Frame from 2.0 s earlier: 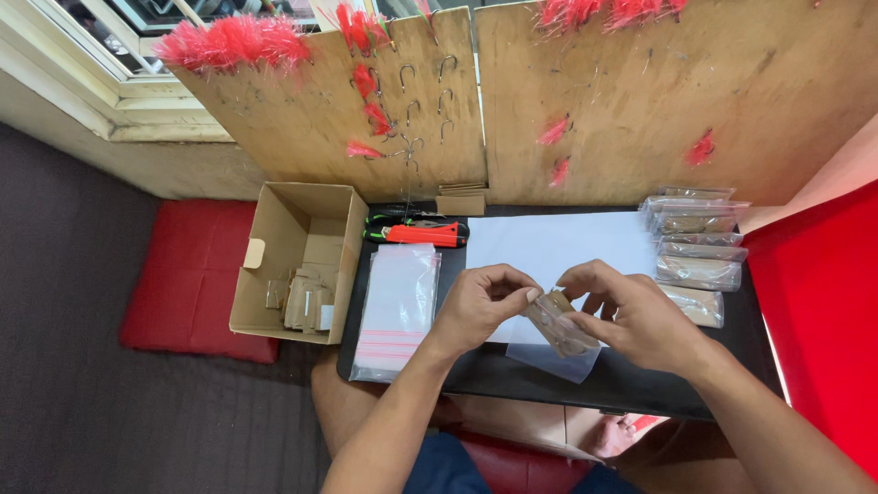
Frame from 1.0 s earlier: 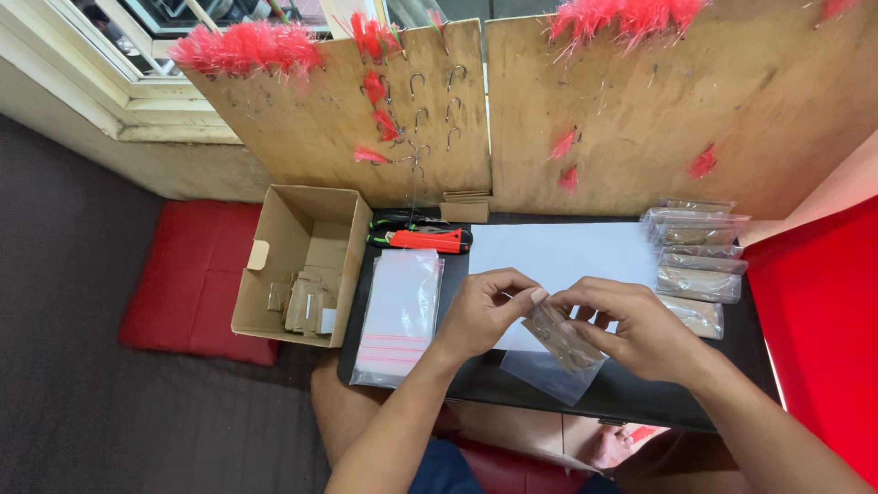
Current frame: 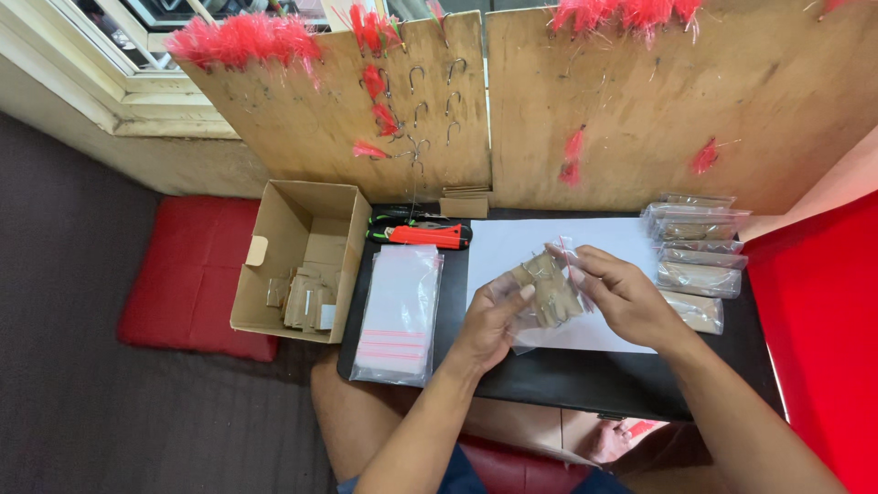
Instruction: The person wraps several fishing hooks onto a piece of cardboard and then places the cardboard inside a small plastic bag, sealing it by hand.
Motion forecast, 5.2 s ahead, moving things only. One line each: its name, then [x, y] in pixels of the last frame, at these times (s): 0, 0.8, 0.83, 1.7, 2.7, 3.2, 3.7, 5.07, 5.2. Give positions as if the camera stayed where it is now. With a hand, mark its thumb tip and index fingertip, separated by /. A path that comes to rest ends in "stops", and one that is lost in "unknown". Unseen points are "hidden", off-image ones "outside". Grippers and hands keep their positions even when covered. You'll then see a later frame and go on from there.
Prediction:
small clear zip bag: [543, 292] [537, 268] [537, 268] [539, 281] [539, 279] [547, 272] [555, 266] [552, 279] [542, 268]
cardboard piece with fishing hooks: [547, 290] [537, 271] [537, 271] [538, 290] [538, 294] [548, 289] [559, 291] [552, 304] [547, 296]
left hand: [542, 282]/[541, 277] [534, 261]/[538, 249] [533, 262]/[537, 250] [525, 265]/[539, 254] [529, 268]/[521, 262] [529, 268]/[527, 272] [538, 274]/[534, 266] [550, 292]/[545, 287] [545, 283]/[538, 281]
right hand: [575, 272]/[551, 269] [554, 271]/[546, 249] [553, 272]/[545, 249] [549, 293]/[542, 270] [557, 283]/[556, 280] [564, 270]/[568, 282] [574, 262]/[573, 270] [599, 249]/[594, 236] [564, 275]/[560, 261]

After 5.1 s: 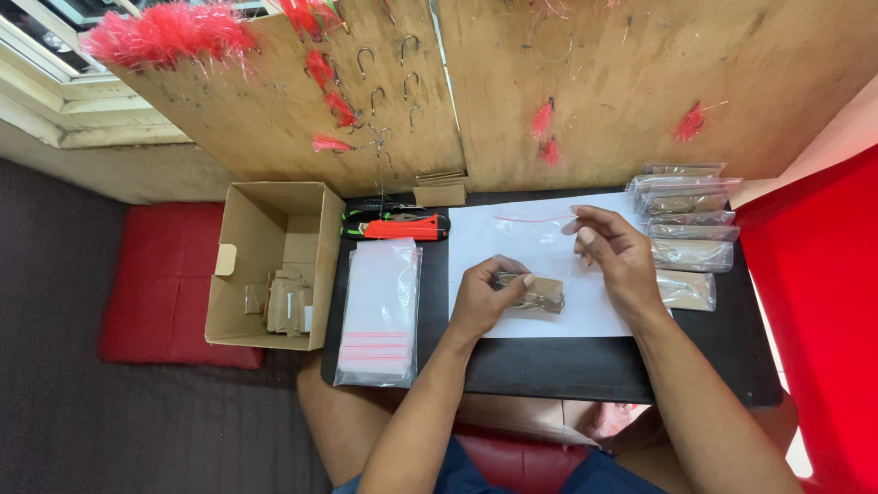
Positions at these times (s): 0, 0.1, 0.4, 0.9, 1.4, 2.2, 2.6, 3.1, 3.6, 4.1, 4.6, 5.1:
small clear zip bag: [532, 266] [521, 256] [528, 252] [528, 260] [525, 248] [521, 256] [523, 253] [528, 253] [531, 265] [534, 267] [532, 276] [528, 281]
cardboard piece with fishing hooks: [534, 292] [528, 285] [534, 280] [533, 281] [531, 269] [525, 278] [525, 263] [529, 266] [531, 272] [534, 273] [532, 284] [528, 288]
left hand: [531, 280]/[526, 274] [525, 271]/[518, 269] [521, 267]/[524, 257] [519, 266]/[517, 255] [522, 263]/[516, 252] [512, 262]/[508, 251] [509, 264]/[519, 253] [523, 267]/[519, 255] [528, 267]/[527, 256] [509, 254]/[518, 244] [522, 266]/[521, 255] [524, 273]/[527, 257]
right hand: [579, 232]/[574, 217] [544, 262]/[540, 246] [547, 256]/[542, 251] [551, 259]/[543, 247] [537, 270]/[532, 265] [517, 312]/[516, 253] [534, 275]/[528, 267] [539, 271]/[533, 266] [541, 264]/[538, 260] [547, 259]/[545, 253] [539, 267]/[530, 254] [540, 275]/[528, 256]

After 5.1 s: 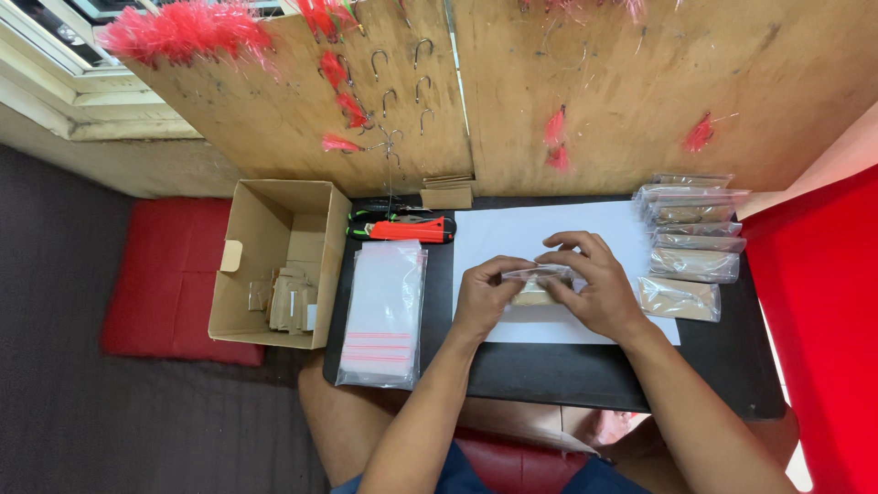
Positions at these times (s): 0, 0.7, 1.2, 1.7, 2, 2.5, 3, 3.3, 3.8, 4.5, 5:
right hand: [547, 280]/[536, 260] [544, 276]/[539, 275] [541, 276]/[539, 276] [541, 273]/[544, 273] [544, 274]/[545, 273] [549, 272]/[551, 270] [555, 269]/[556, 266] [556, 269]/[556, 270] [565, 264]/[564, 269] [561, 269]/[559, 266] [535, 274]/[535, 275]

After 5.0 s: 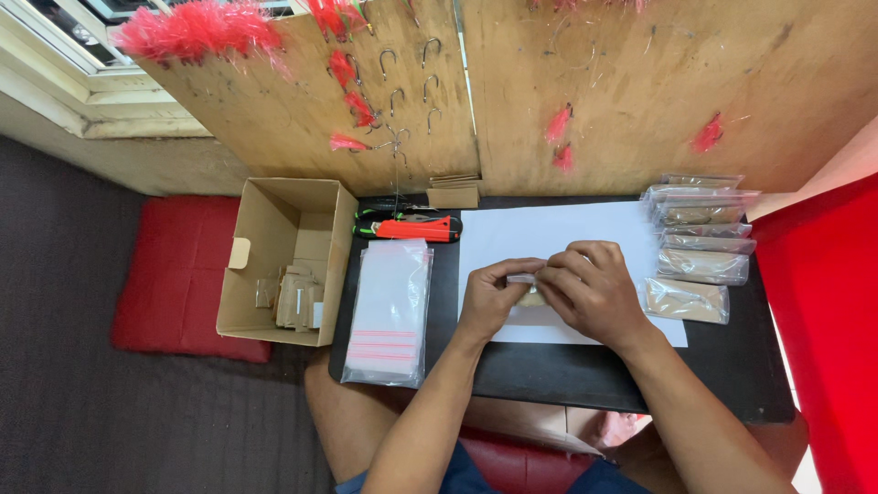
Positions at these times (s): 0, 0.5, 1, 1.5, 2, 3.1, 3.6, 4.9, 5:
small clear zip bag: [528, 292] [526, 292] [526, 289] [524, 291] [522, 290] [522, 291] [525, 303] [540, 270] [540, 268]
cardboard piece with fishing hooks: [530, 298] [529, 298] [529, 297] [526, 299] [525, 300] [525, 302] hidden [540, 271] [540, 270]
right hand: [540, 275]/[539, 275] [537, 274]/[535, 274] [539, 274]/[537, 274] [536, 276]/[534, 277] [530, 277]/[529, 273] [527, 273]/[525, 277] [529, 276]/[521, 280] [557, 275]/[556, 265] [558, 271]/[556, 264]

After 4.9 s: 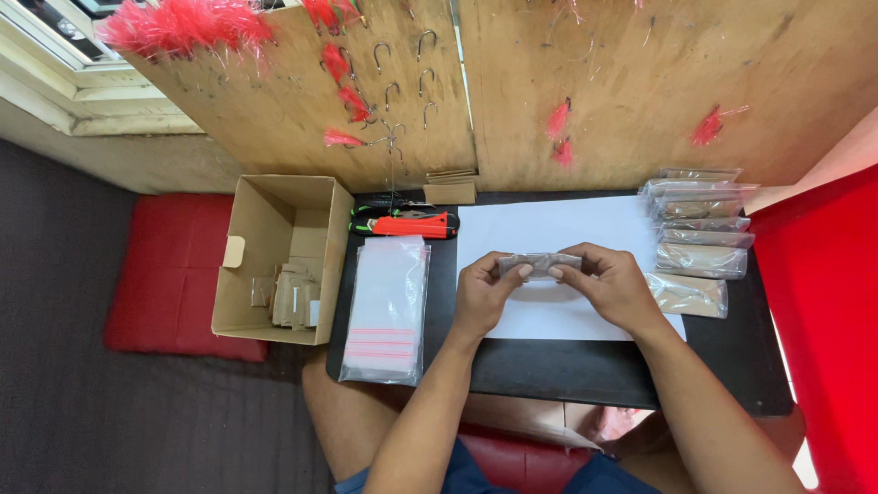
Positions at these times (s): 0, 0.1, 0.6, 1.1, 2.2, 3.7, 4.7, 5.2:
small clear zip bag: [538, 266] [538, 265] [541, 264] [661, 285] [722, 277] stops
cardboard piece with fishing hooks: [538, 268] [538, 266] [540, 266] [660, 286] [720, 280] [726, 280] [721, 283] [727, 278]
left hand: [531, 267]/[527, 265] [532, 266]/[530, 264] [531, 263]/[529, 263] [627, 286]/[616, 269] [675, 289]/[670, 249] [688, 294]/[683, 249] [701, 307]/[681, 247] [703, 297]/[681, 238]
right hand: [556, 271]/[554, 262] [556, 267]/[554, 261] [558, 263]/[557, 256] [671, 293]/[695, 283] [714, 295]/[762, 267] [733, 300]/[797, 246] [729, 308]/[791, 245] [722, 294]/[786, 246]

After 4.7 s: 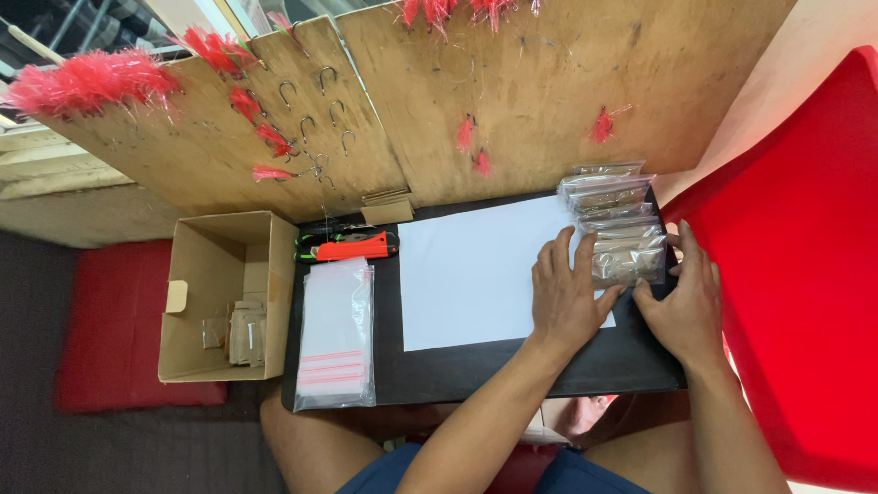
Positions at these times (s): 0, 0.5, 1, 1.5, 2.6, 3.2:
left hand: [619, 289]/[590, 237] [620, 281]/[589, 228] [525, 311]/[510, 283] [393, 320]/[388, 307] [460, 323]/[436, 283] [371, 318]/[327, 290]
right hand: [644, 287]/[685, 223] [635, 275]/[682, 224] [633, 270]/[671, 223] [640, 280]/[674, 232] [609, 282]/[614, 263] [534, 257]/[526, 243]

